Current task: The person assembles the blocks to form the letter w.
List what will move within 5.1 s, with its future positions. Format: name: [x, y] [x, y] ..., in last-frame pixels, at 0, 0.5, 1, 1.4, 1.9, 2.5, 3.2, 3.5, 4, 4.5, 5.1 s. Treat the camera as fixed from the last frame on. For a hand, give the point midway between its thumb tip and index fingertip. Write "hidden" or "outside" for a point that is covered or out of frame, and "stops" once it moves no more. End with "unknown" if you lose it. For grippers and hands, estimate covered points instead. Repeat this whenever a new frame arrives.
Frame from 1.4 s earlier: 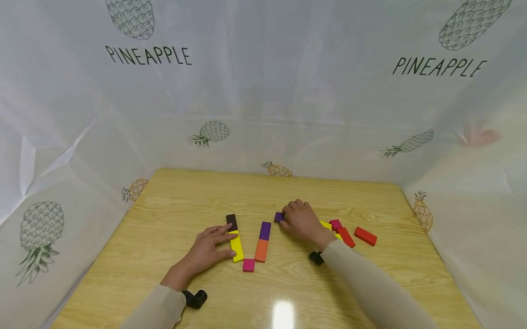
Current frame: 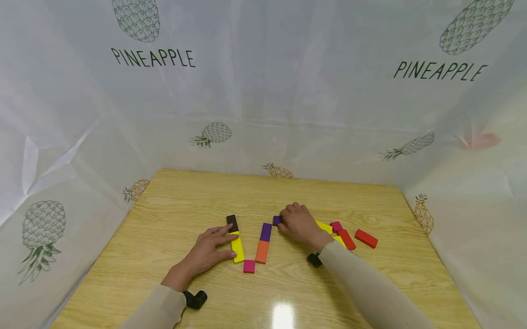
left hand: [237, 248] [258, 249] [268, 249] [267, 250] unknown
right hand: [281, 224] [281, 224] [281, 223] [280, 224] [280, 224] [285, 222] [318, 226] [326, 231] [329, 233] [327, 233] [333, 241]

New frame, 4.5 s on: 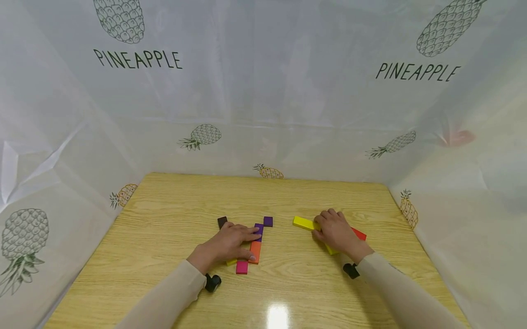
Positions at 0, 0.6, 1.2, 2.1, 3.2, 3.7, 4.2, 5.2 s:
short yellow block: [331, 250] [331, 250] [329, 242] [292, 238] [276, 233] stops
right hand: [317, 230] [323, 238] [335, 246] [298, 242] [279, 238] [280, 238] [280, 238] [310, 236]

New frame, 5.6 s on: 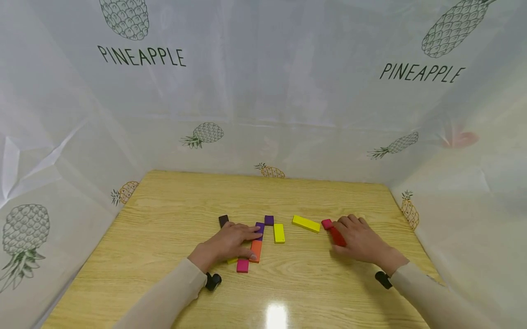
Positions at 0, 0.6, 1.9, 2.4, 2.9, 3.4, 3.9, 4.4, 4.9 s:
red rectangular block: [337, 237] [337, 237] [327, 235] [308, 241] [291, 253] [283, 258] [281, 256] stops
right hand: [336, 240] [343, 240] [333, 241] [314, 246] [295, 257] [286, 261] stops

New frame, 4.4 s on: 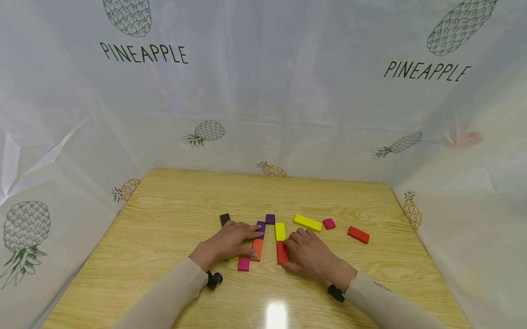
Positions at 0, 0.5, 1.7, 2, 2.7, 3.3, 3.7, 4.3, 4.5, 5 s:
left hand: [261, 248] [261, 248] [261, 248] [261, 248] [261, 248] [261, 249] [262, 248] [284, 250] stops
right hand: [285, 258] [285, 258] [285, 257] [285, 257] [284, 257] [287, 257] [301, 244] [334, 228] stops

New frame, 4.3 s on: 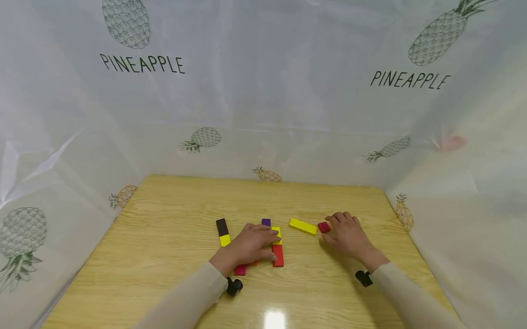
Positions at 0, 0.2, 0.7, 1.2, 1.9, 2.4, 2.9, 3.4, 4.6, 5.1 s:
small pink square block: [324, 227] [324, 227] [323, 226] [323, 228] [320, 239] [305, 251] [295, 260] [291, 265] [289, 269] [289, 269]
right hand: [328, 231] [330, 231] [328, 229] [330, 233] [328, 245] [313, 257] [300, 264] [296, 269] [293, 274] [293, 275]

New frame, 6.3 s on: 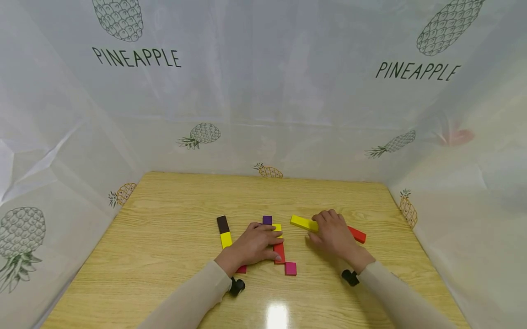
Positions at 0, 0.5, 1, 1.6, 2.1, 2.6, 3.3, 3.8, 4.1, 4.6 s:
long yellow block: [304, 223] [304, 223] [307, 224] [305, 232] [305, 232] [305, 234] [305, 241] [302, 247] stops
right hand: [314, 230] [318, 231] [323, 237] [314, 248] [308, 235] [309, 237] [309, 245] [306, 253] stops

